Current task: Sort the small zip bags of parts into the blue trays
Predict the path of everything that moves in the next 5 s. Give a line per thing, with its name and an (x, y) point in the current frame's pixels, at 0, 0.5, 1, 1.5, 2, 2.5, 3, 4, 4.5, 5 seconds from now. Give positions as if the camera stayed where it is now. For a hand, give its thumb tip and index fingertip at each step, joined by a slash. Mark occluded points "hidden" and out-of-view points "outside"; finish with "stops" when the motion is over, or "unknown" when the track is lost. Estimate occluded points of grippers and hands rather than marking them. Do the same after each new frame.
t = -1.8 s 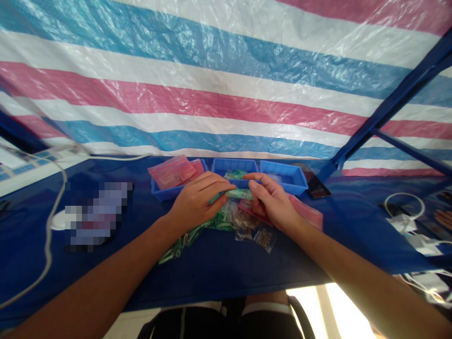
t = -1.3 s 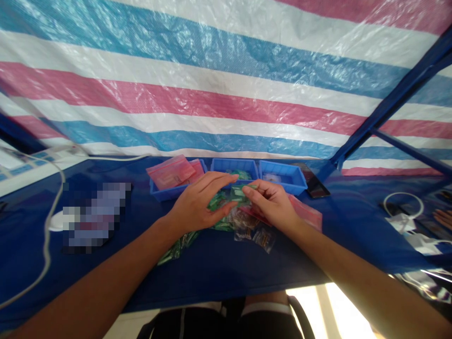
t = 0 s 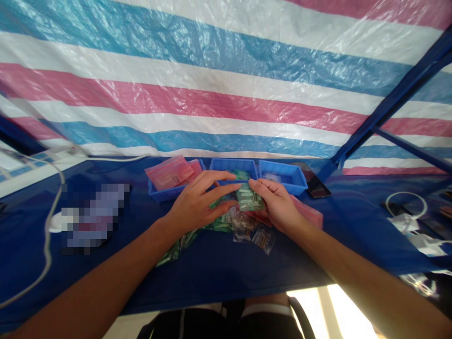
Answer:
green zip bag of parts: (248, 197) (242, 199) (238, 194) (239, 186) (236, 201) (236, 195) (233, 190) (266, 167) (269, 178) (272, 176)
left hand: (232, 203)/(241, 189) (228, 200)/(235, 194) (225, 196)/(230, 191) (230, 199)/(229, 200) (232, 207)/(231, 208) (229, 201)/(244, 190) (230, 197)/(236, 183) (223, 192)/(230, 186) (218, 189)/(224, 185) (215, 188)/(221, 183)
right hand: (250, 181)/(254, 196) (248, 182)/(243, 191) (237, 210)/(237, 191) (241, 194)/(251, 205) (243, 207)/(242, 208) (239, 191)/(245, 204) (239, 198)/(239, 196) (271, 172)/(271, 171) (273, 174)/(273, 178) (236, 216)/(238, 215)

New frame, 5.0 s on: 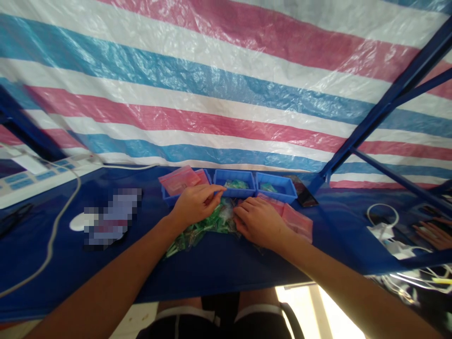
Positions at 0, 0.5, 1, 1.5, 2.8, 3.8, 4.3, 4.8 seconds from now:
clear zip bag of metal parts: hidden (241, 189) (237, 189) (236, 194) hidden (249, 173) hidden hidden
left hand: (221, 195)/(225, 191) (231, 202)/(237, 186) (230, 197)/(232, 192) (234, 207)/(237, 184) (212, 180)/(213, 176) (216, 188)/(218, 183) (219, 191)/(221, 186) (222, 193)/(224, 189)
right hand: (237, 220)/(239, 220) (244, 184)/(244, 182) (239, 202)/(236, 189) (242, 196)/(242, 196) (255, 192)/(252, 191) (247, 171)/(245, 167) (277, 191)/(271, 189) (291, 233)/(289, 213)

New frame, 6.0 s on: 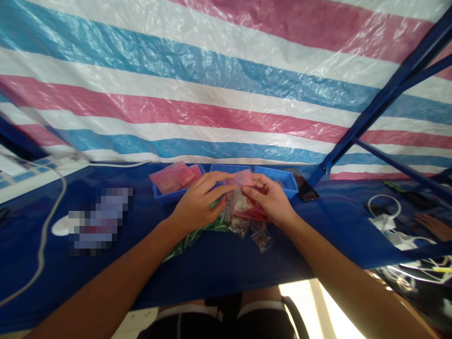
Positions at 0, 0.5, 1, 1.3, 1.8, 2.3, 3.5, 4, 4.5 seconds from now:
pink zip bag of parts: (239, 186) (235, 184) (230, 186) (231, 189) (235, 184) (236, 184) (234, 191) (228, 197) (220, 214)
left hand: (224, 196)/(237, 187) (228, 190)/(221, 163) (232, 194)/(238, 186) (227, 187)/(234, 187) (239, 203)/(239, 181) (229, 190)/(230, 183) (220, 186)/(227, 188) (215, 190)/(219, 199) (218, 197)/(219, 209)
right hand: (245, 189)/(244, 179) (241, 190)/(244, 187) (240, 192)/(232, 190) (239, 192)/(243, 175) (242, 189)/(241, 184) (238, 192)/(242, 188) (247, 191)/(243, 190) (244, 200)/(238, 204) (237, 203)/(234, 191)

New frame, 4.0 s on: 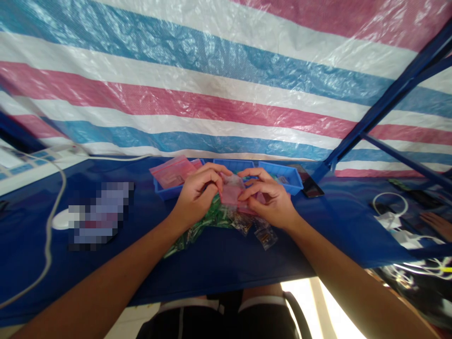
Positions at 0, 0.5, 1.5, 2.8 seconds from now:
pink zip bag of parts: (232, 191) (223, 209) (247, 180) (237, 190)
left hand: (218, 184)/(222, 194) (221, 192)/(222, 204) (220, 173)/(229, 168) (228, 178)/(231, 166)
right hand: (248, 195)/(241, 199) (241, 198)/(238, 185) (254, 176)/(255, 173) (242, 185)/(245, 174)

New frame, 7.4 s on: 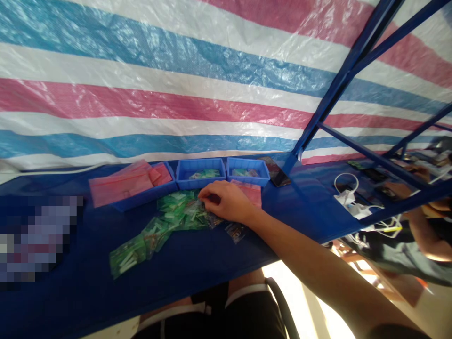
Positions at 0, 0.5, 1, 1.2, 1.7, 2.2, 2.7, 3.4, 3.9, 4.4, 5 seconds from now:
clear zip bag of small parts: hidden hidden (210, 179) (214, 180) (212, 190) (198, 186) (210, 192) (204, 182) (201, 183) (208, 177) hidden
right hand: (206, 200)/(199, 199) (203, 201)/(195, 201) (206, 180)/(210, 175) (212, 173)/(212, 170) (210, 175)/(200, 173) (202, 188)/(202, 185) (207, 185)/(210, 179) (204, 186)/(208, 191) (206, 182)/(206, 173) (214, 180)/(210, 175) (219, 178)/(222, 171)

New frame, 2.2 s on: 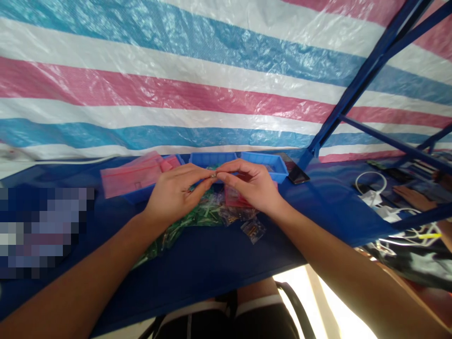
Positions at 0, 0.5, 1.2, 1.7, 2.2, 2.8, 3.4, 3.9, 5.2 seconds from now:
clear zip bag of small parts: (214, 175) (227, 182) (220, 171) (217, 172) (224, 167) hidden hidden hidden hidden
left hand: (213, 181)/(216, 177) (218, 193)/(229, 175) (216, 191)/(217, 165) (208, 181)/(211, 169) (212, 186)/(213, 158) (211, 188)/(218, 172) (211, 188)/(218, 174) (211, 189)/(218, 177) (210, 189)/(217, 182)
right hand: (220, 177)/(218, 174) (225, 173)/(226, 169) (222, 174)/(224, 181) (224, 170)/(222, 162) (231, 169)/(226, 165) (234, 170)/(235, 163) (236, 168)/(242, 161) (224, 185)/(225, 177) (213, 203)/(213, 197)

